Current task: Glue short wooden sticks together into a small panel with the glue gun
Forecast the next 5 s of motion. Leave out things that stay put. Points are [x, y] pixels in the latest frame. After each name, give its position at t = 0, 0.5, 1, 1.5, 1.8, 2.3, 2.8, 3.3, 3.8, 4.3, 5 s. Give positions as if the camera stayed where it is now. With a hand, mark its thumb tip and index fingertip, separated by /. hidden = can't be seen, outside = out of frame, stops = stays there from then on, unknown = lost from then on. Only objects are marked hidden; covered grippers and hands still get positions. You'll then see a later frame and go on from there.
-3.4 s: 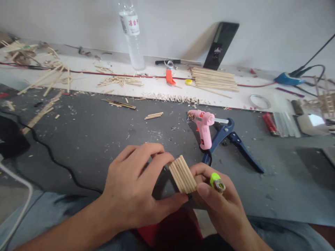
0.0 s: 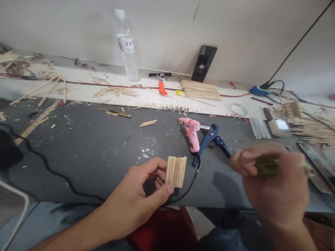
small panel of glued wooden sticks: [176, 172] [178, 174] [188, 181] [186, 181] [191, 179] [186, 181] [183, 187] [176, 191] [178, 191] [203, 169] [202, 174]
neon green lighter: [275, 167] [218, 167] [211, 184] [208, 190] [213, 193] [206, 200] [199, 208] [190, 214] [194, 212] [223, 181] [227, 184]
left hand: [174, 183]/[175, 184] [175, 188]/[177, 184] [179, 197]/[186, 195] [175, 195]/[178, 194] [183, 195]/[176, 185] [180, 193]/[174, 189] [178, 189]/[173, 186] [180, 185]/[172, 183] [174, 178]/[172, 183] [173, 182]/[171, 182] outside
right hand: [284, 145]/[248, 158] [203, 161]/[194, 168] [183, 182]/[187, 190] [182, 183]/[184, 195] [185, 181]/[183, 189] [181, 185]/[181, 191] [178, 185]/[178, 190] [175, 193]/[176, 185] [175, 189]/[175, 188] [198, 171]/[194, 177] [200, 176]/[196, 183]

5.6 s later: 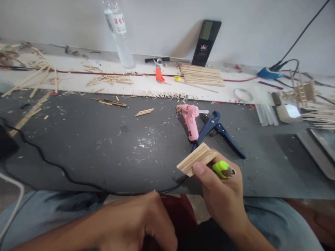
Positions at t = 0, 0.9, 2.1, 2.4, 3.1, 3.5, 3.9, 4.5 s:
small panel of glued wooden sticks: [196, 160] [179, 172] [170, 163] [171, 163] [171, 164] [170, 170] [169, 171] [162, 156]
neon green lighter: [223, 169] [201, 179] [193, 174] [191, 174] [194, 171] [215, 176] [216, 174] [234, 167]
right hand: [194, 162]/[191, 165] [170, 181]/[182, 190] [191, 163]/[189, 190] [194, 161]/[188, 189] [198, 157]/[189, 184] [178, 169]/[180, 163] [182, 163]/[179, 167] [203, 155]/[207, 181]

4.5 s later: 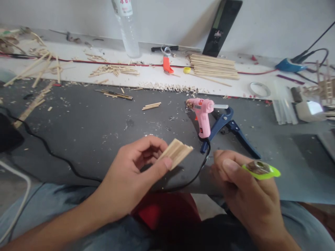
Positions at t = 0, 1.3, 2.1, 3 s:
small panel of glued wooden sticks: [175, 154] [183, 170] [182, 180] [163, 150]
neon green lighter: [260, 170] [255, 121] stops
left hand: [172, 156]/[167, 157] [191, 175]/[183, 164] [197, 190]/[188, 174] [172, 147]/[167, 144]
right hand: [222, 155]/[224, 183] [243, 142]/[250, 151] [176, 198]/[179, 162] [204, 152]/[211, 161]

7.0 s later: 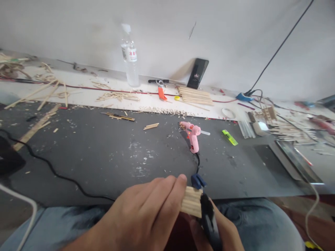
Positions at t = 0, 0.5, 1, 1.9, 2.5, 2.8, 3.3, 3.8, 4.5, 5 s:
small panel of glued wooden sticks: [191, 202] [187, 201] [182, 198] [180, 182] [176, 185] [170, 182] [172, 179] [177, 175] [179, 179] [182, 185]
dark blue pipe cutter: hidden hidden [200, 203] [219, 176] [232, 162] [236, 169] [222, 154] [219, 154] stops
left hand: [167, 210]/[185, 182] [172, 207]/[178, 185] [168, 202]/[176, 181] [169, 181]/[174, 180] [172, 188]/[184, 182] [177, 184]/[186, 188] [179, 180]/[184, 183] [180, 179]/[188, 185] [179, 181]/[185, 183] [178, 185]/[185, 185]

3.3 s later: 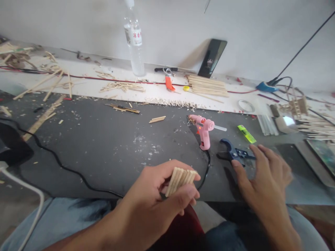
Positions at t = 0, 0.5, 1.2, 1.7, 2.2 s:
small panel of glued wooden sticks: [181, 182] [187, 178] [188, 181] [191, 188] [192, 194]
left hand: [189, 184]/[196, 187] [190, 183]/[199, 190] [188, 183]/[196, 187] [186, 188]/[195, 188] [189, 194]/[195, 199]
right hand: [236, 162]/[245, 148] [203, 179]/[200, 178] [206, 176]/[201, 181] [203, 183]/[202, 189] [207, 185]/[208, 194]

